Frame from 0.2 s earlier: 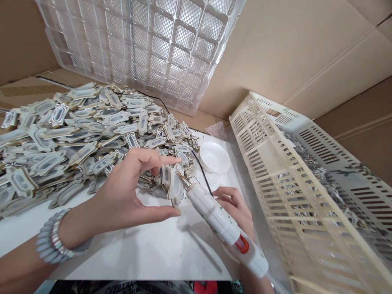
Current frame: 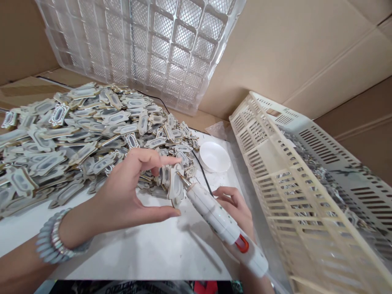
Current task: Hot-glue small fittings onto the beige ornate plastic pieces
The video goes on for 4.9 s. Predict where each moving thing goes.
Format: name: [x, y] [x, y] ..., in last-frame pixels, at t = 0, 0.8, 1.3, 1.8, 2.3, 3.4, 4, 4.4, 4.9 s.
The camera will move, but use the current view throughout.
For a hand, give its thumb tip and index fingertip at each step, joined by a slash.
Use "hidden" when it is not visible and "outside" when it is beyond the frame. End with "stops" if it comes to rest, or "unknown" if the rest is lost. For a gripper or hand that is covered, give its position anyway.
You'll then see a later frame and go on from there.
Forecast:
white hot glue gun: [223, 224] [224, 223] [232, 221] [219, 230] [219, 229] [228, 208] [238, 213] [248, 218] [248, 224]
beige ornate plastic piece: [175, 186] [175, 186] [171, 173] [171, 171] [171, 174] [165, 162] [156, 158] [163, 161] [163, 161]
left hand: [176, 204]/[159, 171] [177, 204]/[162, 170] [175, 188]/[161, 163] [174, 185]/[170, 157] [175, 186]/[169, 169] [167, 172]/[162, 147] [170, 160]/[167, 134] [208, 195]/[208, 191] [205, 191]/[215, 200]
right hand: [209, 208]/[201, 208] [209, 208]/[201, 205] [215, 205]/[210, 208] [212, 209]/[201, 216] [211, 211]/[202, 218] [219, 201]/[214, 201] unknown

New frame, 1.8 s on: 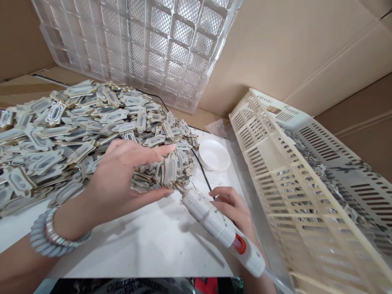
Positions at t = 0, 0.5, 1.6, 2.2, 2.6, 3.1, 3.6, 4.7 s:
white hot glue gun: [219, 228] [219, 226] [227, 206] [238, 211] [247, 215] [248, 222] [248, 224] [245, 224]
beige ornate plastic piece: [170, 169] [169, 172] [164, 160] [155, 156] [161, 159] stops
left hand: [173, 183]/[169, 155] [174, 184]/[167, 167] [167, 171]/[161, 145] [169, 159]/[166, 132] [208, 193]/[207, 189] [204, 189]/[215, 198] [208, 189]/[214, 198] [202, 190]/[208, 201]
right hand: [212, 207]/[201, 214] [211, 209]/[202, 215] [219, 199]/[214, 199] unknown

